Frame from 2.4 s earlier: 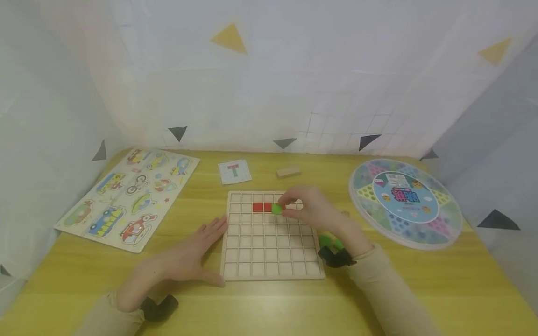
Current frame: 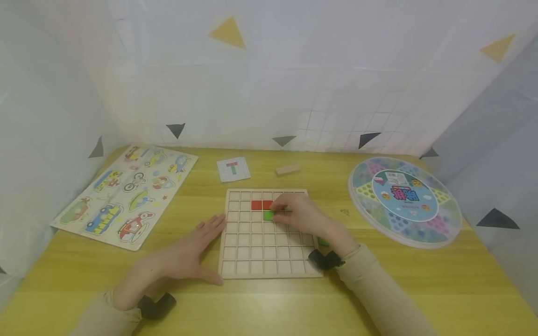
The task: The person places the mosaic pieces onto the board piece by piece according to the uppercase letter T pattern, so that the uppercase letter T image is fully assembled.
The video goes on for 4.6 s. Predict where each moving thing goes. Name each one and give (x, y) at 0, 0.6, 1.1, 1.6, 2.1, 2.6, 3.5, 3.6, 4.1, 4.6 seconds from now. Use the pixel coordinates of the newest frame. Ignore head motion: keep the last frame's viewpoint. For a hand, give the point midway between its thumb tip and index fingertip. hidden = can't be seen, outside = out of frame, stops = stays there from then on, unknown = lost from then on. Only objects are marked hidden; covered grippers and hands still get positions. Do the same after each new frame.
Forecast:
right hand: (276, 216) (277, 216) (277, 216) (290, 204) (319, 211) (336, 224) (330, 241) (329, 240) stops

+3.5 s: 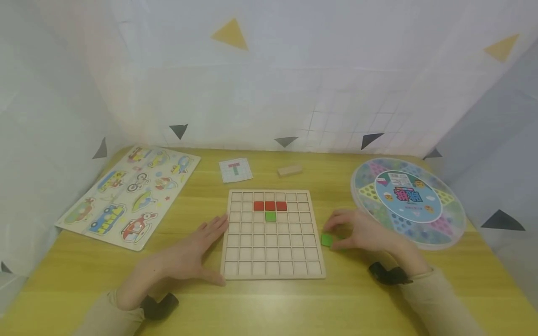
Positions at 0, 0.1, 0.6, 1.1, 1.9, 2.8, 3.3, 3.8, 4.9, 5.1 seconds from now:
green square mosaic tile: (326, 240) (326, 239) (325, 236) (325, 234) (324, 230) (282, 217) (275, 217) (273, 220) (271, 226) (272, 226)
right hand: (332, 242) (332, 241) (332, 238) (331, 237) (333, 234) (293, 220) (282, 221) (280, 225) (279, 229) (279, 230)

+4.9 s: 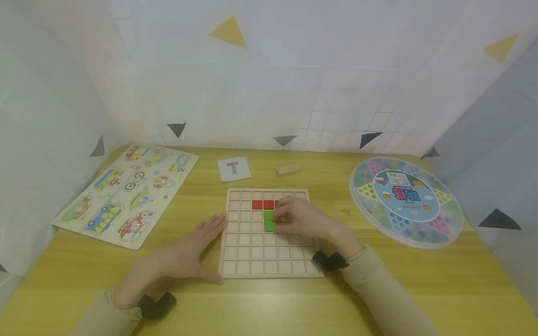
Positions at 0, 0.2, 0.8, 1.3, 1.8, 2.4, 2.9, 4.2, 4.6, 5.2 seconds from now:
right hand: (277, 228) (277, 229) (277, 228) (277, 227) (298, 217) (338, 225) (343, 232) (342, 238) stops

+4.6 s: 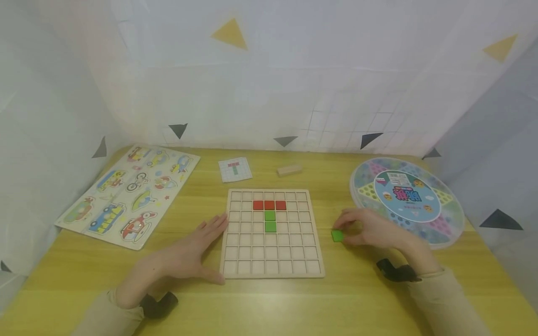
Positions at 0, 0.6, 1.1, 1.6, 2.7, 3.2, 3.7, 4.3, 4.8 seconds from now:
green square mosaic tile: (337, 235) (336, 234) (336, 234) (317, 226) (274, 226) (270, 234) (271, 239) stops
right hand: (342, 237) (341, 237) (342, 236) (325, 227) (281, 230) (277, 236) (277, 240) stops

